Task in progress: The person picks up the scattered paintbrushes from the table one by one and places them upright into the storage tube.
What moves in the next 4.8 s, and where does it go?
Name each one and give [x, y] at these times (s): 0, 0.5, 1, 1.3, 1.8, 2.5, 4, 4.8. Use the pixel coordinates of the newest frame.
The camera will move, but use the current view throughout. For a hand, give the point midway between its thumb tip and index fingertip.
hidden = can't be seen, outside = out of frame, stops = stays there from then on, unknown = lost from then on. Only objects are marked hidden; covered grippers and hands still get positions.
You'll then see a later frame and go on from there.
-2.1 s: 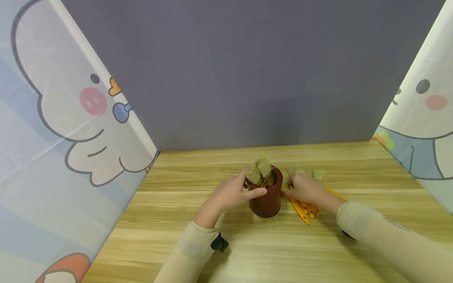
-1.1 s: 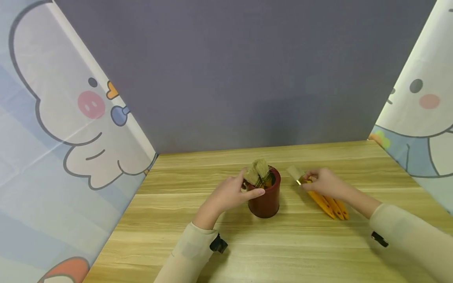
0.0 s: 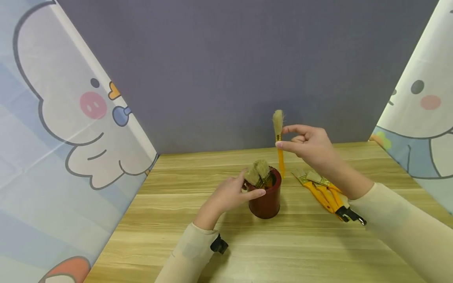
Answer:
yellow-handled paintbrush: [280, 145] [265, 165] [263, 177] [262, 181] stops
right hand: [280, 138] [264, 159] [264, 177] [265, 179] [276, 174] [332, 172] [343, 192] [346, 190]

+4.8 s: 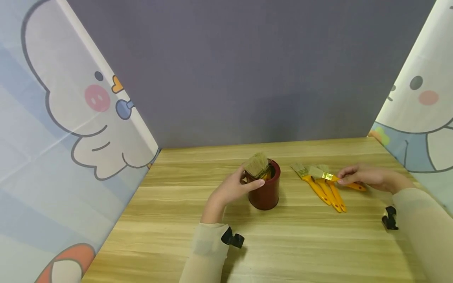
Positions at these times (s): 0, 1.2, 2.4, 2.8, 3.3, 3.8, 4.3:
yellow-handled paintbrush: [338, 180] [284, 135] [269, 162] [269, 167] stops
right hand: [343, 184] [292, 146] [274, 162] [275, 161] [290, 148] [317, 153] [332, 174]

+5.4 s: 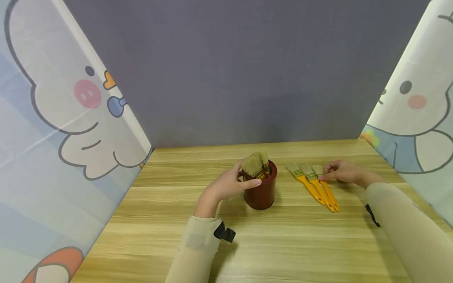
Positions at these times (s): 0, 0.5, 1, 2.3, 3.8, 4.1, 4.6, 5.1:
yellow-handled paintbrush: [325, 184] [335, 182] [330, 160] [269, 158] [266, 170] stops
right hand: [326, 179] [329, 180] [329, 155] [278, 158] [270, 160] [274, 156] [299, 149] [315, 177]

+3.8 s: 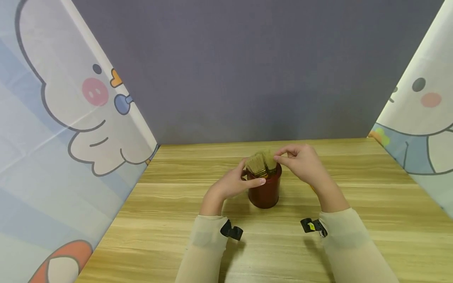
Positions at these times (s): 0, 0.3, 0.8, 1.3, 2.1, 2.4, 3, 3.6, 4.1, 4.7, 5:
yellow-handled paintbrush: [322, 184] [322, 184] [322, 184] [322, 184] [325, 185] [327, 184] [321, 141] [288, 132] [275, 150] [266, 158] [263, 164]
right hand: [275, 159] [279, 155] [305, 148] [321, 176] [324, 181] [325, 181] [325, 137] [303, 130] [295, 146] [286, 153] [280, 160]

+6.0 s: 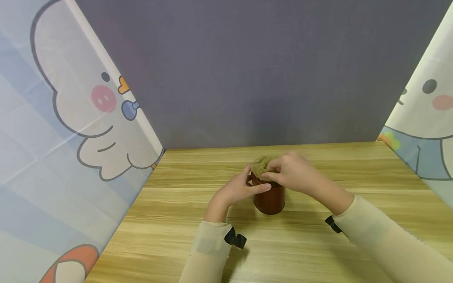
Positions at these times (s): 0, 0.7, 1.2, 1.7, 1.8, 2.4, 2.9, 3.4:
right hand: [268, 181] [269, 172] [286, 156] [304, 152] [306, 152] [313, 160] [318, 175] [318, 182]

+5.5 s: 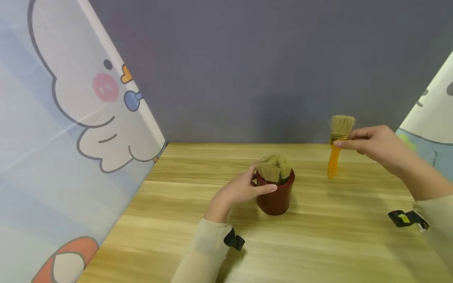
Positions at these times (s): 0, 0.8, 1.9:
yellow-handled paintbrush: [337, 146] [298, 149] hidden
right hand: [343, 147] [311, 152] unknown

